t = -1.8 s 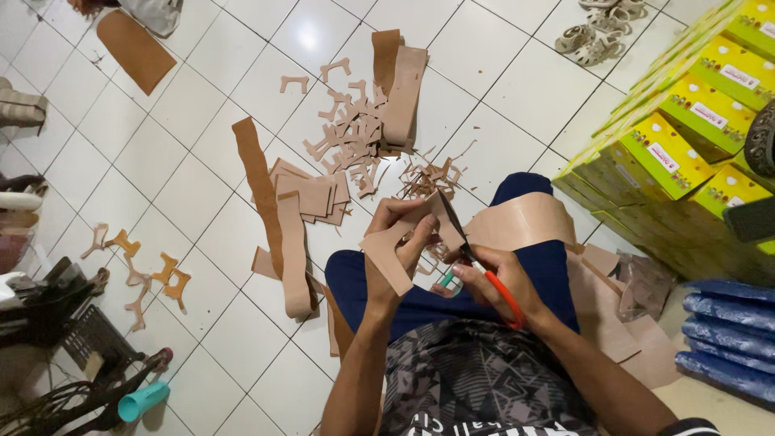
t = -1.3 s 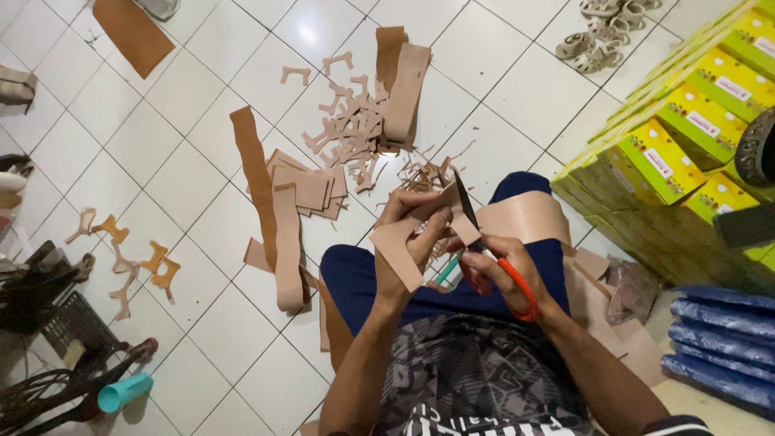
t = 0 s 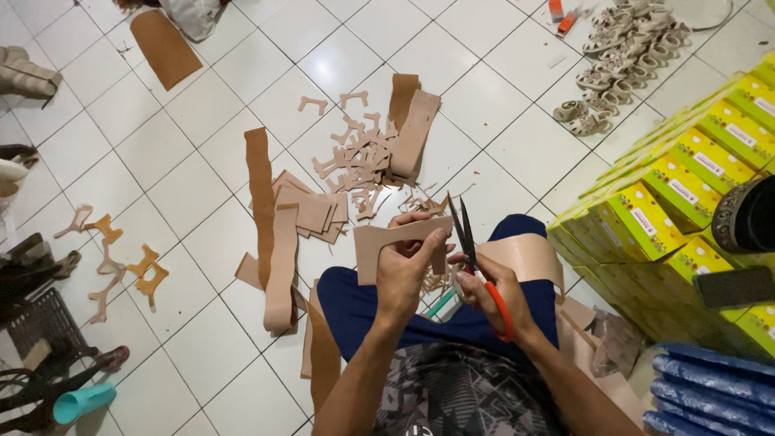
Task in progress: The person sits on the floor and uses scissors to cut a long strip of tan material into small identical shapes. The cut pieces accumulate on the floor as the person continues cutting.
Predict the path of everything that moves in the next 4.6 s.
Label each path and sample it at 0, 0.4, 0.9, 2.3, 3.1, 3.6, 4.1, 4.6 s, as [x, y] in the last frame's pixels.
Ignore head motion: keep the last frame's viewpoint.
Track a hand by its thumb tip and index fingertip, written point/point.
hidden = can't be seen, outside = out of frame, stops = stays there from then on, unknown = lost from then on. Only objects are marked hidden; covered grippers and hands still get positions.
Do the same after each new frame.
red-handled scissors: [477, 270] [473, 268] [476, 277] [480, 282] [484, 288] [491, 290] [490, 296] [482, 279]
tan cutout piece: [391, 239] [396, 236] [400, 212] [436, 209] [443, 224] [456, 235] [457, 261] [471, 269]
left hand: [438, 234]/[427, 216] [449, 240]/[439, 220] [444, 241]/[429, 212] [447, 244]/[441, 214] [451, 248]/[446, 220] [463, 259]/[457, 229] [441, 238]/[434, 217] [454, 245]/[445, 228]
right hand: [460, 275]/[449, 265] [457, 274]/[449, 266] [460, 279]/[450, 278] [468, 288]/[463, 296] [468, 290]/[461, 296] [473, 292]/[466, 287] [468, 294]/[461, 295] [460, 278]/[449, 277]

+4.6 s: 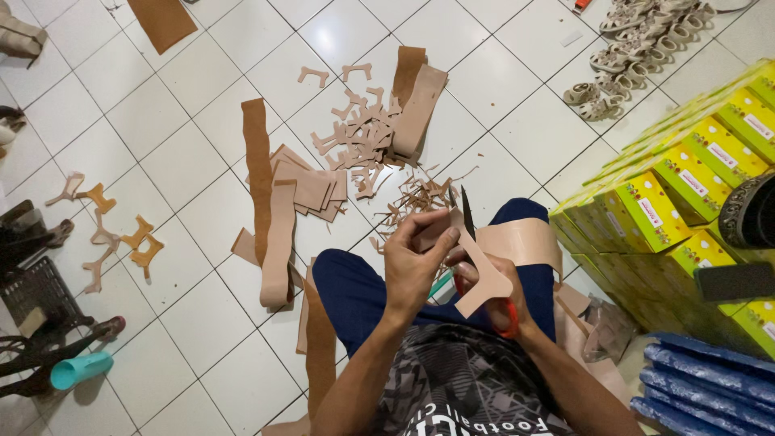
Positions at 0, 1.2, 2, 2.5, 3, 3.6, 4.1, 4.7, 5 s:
red-handled scissors: [482, 266] [483, 269] [469, 261] [473, 264] [474, 269] [472, 268] [482, 282] [496, 317] [475, 306]
tan cutout piece: [472, 257] [443, 234] [406, 244] [399, 234] [408, 242] [416, 247] [325, 241] hidden hidden
long wide tan strip: [521, 241] [521, 241] [521, 241] [521, 241] [521, 241] [521, 241] [521, 241] [508, 238] [495, 227]
left hand: [456, 232]/[448, 214] [435, 240]/[427, 206] [434, 232]/[418, 205] [431, 229]/[428, 202] [436, 236]/[437, 217] [442, 237]/[439, 219] [356, 217]/[344, 195] [454, 233]/[460, 237] [422, 211]/[432, 208]
right hand: [460, 265]/[448, 263] [470, 274]/[469, 285] [453, 258]/[440, 260] [459, 269]/[463, 285] [464, 270]/[448, 277] [462, 268]/[454, 283] [475, 280]/[465, 299] [488, 315]/[478, 328] [468, 305]/[459, 318]

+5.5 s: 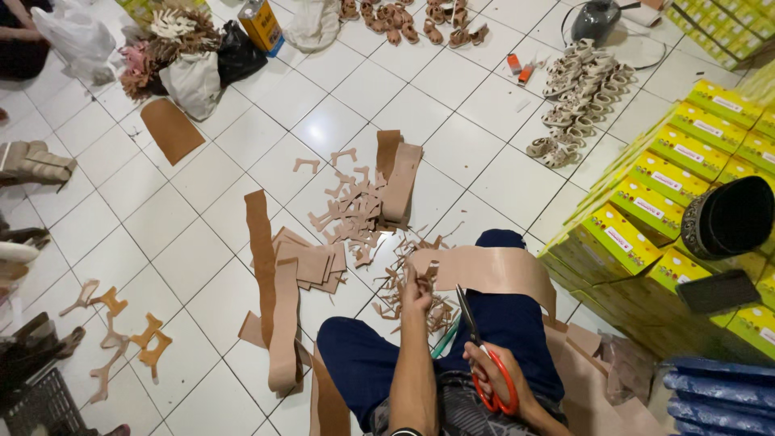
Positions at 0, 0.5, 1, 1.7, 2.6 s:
red-handled scissors: [480, 345] [449, 341] [448, 332] [459, 298] [452, 305]
long wide tan strip: [487, 269] [478, 269] [508, 276] stops
tan cutout piece: hidden hidden [410, 276] [407, 293] [378, 243]
left hand: [407, 247]/[418, 248] [398, 269]/[394, 251] [422, 295]/[407, 273] [432, 311]/[426, 287] [405, 255]/[398, 245]
right hand: [471, 346]/[468, 361] [442, 341]/[440, 359] [437, 330]/[437, 351] [440, 304]/[442, 300] [444, 302]/[432, 309]

